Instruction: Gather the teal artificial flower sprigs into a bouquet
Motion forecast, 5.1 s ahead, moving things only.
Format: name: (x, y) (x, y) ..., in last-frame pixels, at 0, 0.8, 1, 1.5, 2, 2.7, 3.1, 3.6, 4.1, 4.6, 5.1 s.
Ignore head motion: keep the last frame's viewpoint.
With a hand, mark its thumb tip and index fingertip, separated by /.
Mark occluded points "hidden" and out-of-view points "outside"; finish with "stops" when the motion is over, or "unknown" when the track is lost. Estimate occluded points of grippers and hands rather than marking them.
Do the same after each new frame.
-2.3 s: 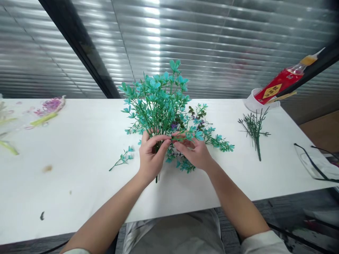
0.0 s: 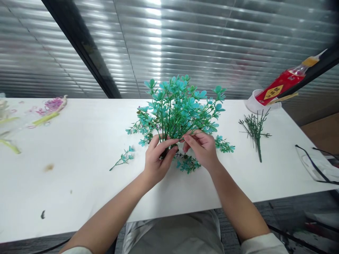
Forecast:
teal artificial flower bouquet: (176, 109) (173, 111) (174, 108) (175, 109) (168, 106) (172, 107) (174, 109) (176, 108) (173, 108) (167, 104) (173, 104)
teal flower sprig: (224, 145) (224, 145) (224, 145) (224, 145) (224, 145) (223, 143) (245, 112) (265, 107) (224, 130) (162, 169) (165, 173)
left hand: (174, 147)/(179, 141) (174, 146)/(175, 141) (177, 148)/(176, 140) (178, 149)/(175, 139) (171, 143)/(167, 135) (169, 143)/(165, 145) (173, 145)/(167, 142) (171, 147)/(164, 145) (165, 146)/(160, 143) (164, 140)/(153, 138) (168, 143)/(157, 140)
right hand: (184, 136)/(183, 139) (180, 138)/(179, 140) (183, 138)/(180, 139) (174, 146)/(175, 144) (193, 130)/(192, 131) (221, 132)/(220, 133) (250, 117)/(251, 118) (244, 123)/(253, 122) (205, 136)/(204, 134) (174, 152)/(169, 150) (175, 154)/(168, 152)

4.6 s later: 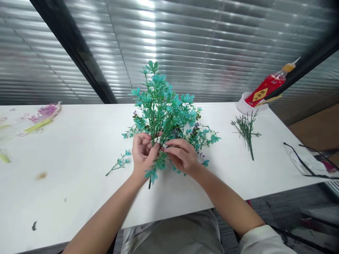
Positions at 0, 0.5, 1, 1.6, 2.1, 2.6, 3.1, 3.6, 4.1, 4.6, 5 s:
teal artificial flower bouquet: (162, 108) (168, 108) (168, 107) (177, 108) (188, 109) (181, 108) (174, 107) (175, 111) (181, 116) stops
teal flower sprig: (157, 167) (159, 170) (160, 166) (161, 169) (162, 169) (162, 169) (166, 151) (195, 139) stops
left hand: (160, 142)/(149, 141) (164, 145)/(153, 143) (162, 144)/(152, 140) (161, 147)/(155, 138) (166, 144)/(161, 136) (166, 142)/(157, 141) (163, 140)/(158, 142) (169, 143)/(165, 143) (167, 148)/(170, 148) stops
right hand: (170, 154)/(165, 152) (171, 156)/(164, 154) (172, 154)/(165, 153) (172, 156)/(167, 159) (174, 154)/(170, 156) (176, 155)/(170, 157) (180, 145)/(175, 143) (177, 140)/(174, 139) (178, 138)/(177, 137) (178, 138)/(175, 140) (177, 140)/(174, 142)

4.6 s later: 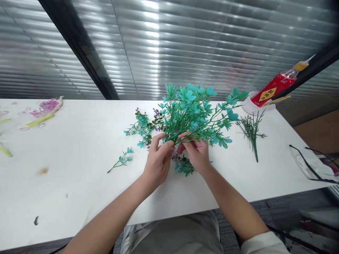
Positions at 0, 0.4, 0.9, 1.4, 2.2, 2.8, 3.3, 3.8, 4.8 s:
teal artificial flower bouquet: (189, 114) (188, 115) (187, 114) (178, 107) (183, 108) (179, 104) (163, 104) (166, 103) (170, 109)
teal flower sprig: (216, 137) (216, 137) (216, 137) (216, 137) hidden hidden (208, 127) (219, 105) (252, 120)
left hand: (170, 148)/(174, 147) (169, 148)/(174, 147) (168, 148)/(174, 148) (167, 141)/(167, 142) (167, 139)/(166, 140) (163, 135)/(159, 137) (156, 129)/(148, 135) (155, 129)/(150, 134) (161, 135)/(162, 134)
right hand: (182, 137)/(178, 139) (181, 139)/(178, 141) (178, 140)/(177, 140) (178, 142)/(184, 129) (207, 124)/(208, 115) (206, 125)/(210, 117) (226, 119)/(229, 118) (227, 116)/(225, 120) (225, 129)/(224, 128)

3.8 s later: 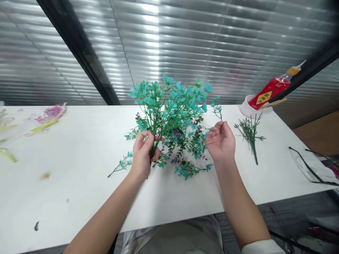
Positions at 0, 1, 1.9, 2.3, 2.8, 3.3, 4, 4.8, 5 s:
teal artificial flower bouquet: (165, 108) (169, 113) (180, 123) (184, 123) (184, 126) (182, 129) (182, 132) stops
teal flower sprig: (217, 109) (247, 123) (216, 126) (210, 133) (204, 137) (201, 144) (198, 163) (204, 151) (204, 149)
left hand: (155, 133)/(150, 138) (161, 139)/(162, 138) (163, 146)/(168, 145) (165, 148)/(170, 145) (167, 149)/(172, 144) (167, 146)/(172, 148) (172, 150)/(174, 153) stops
right hand: (224, 119)/(222, 123) (221, 132)/(221, 132) (199, 127)/(201, 130) (192, 134)/(198, 130) (192, 137)/(193, 134) (188, 145)/(184, 147) (187, 155)/(180, 151) (183, 150)/(184, 150) (183, 148)/(184, 149)

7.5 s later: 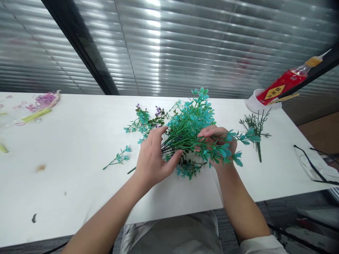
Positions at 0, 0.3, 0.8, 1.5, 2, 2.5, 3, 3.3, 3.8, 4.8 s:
teal artificial flower bouquet: (191, 127) (197, 125) (202, 113) (193, 98) (181, 88) (199, 102) (194, 101) (193, 101) (200, 101) (194, 99)
left hand: (178, 150)/(170, 130) (174, 145)/(171, 144) (174, 145)/(170, 141) (169, 141)/(166, 136) (163, 132)/(167, 140) (174, 145)/(172, 159) (172, 144)/(172, 162) stops
right hand: (216, 134)/(204, 137) (217, 128)/(212, 131) (215, 130)/(225, 114) (230, 130)/(249, 111) (192, 160)/(190, 150) (179, 159)/(181, 141) (180, 158)/(181, 147) (182, 157)/(182, 147) (183, 152)/(184, 151) (182, 152)/(184, 150)

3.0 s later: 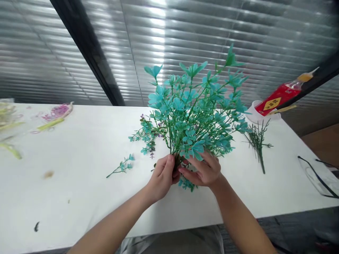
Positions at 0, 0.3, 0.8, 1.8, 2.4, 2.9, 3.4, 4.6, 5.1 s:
teal artificial flower bouquet: (195, 113) (194, 113) (201, 113) (195, 112) (195, 112) (202, 116) (208, 121) (209, 128) (206, 122)
left hand: (174, 153)/(174, 171) (175, 153)/(173, 173) (175, 155)/(173, 172) (173, 153)/(174, 172) (174, 152)/(174, 171) (180, 157)/(178, 168) (182, 160)/(182, 155) (184, 158)/(178, 152) (181, 155)/(179, 155)
right hand: (182, 168)/(182, 156) (184, 166)/(183, 156) (184, 162)/(185, 160) (184, 161)/(186, 159) (184, 160)/(184, 153) (188, 153)/(190, 157) (187, 150)/(187, 145) (188, 159)/(187, 159) (188, 159)/(185, 157)

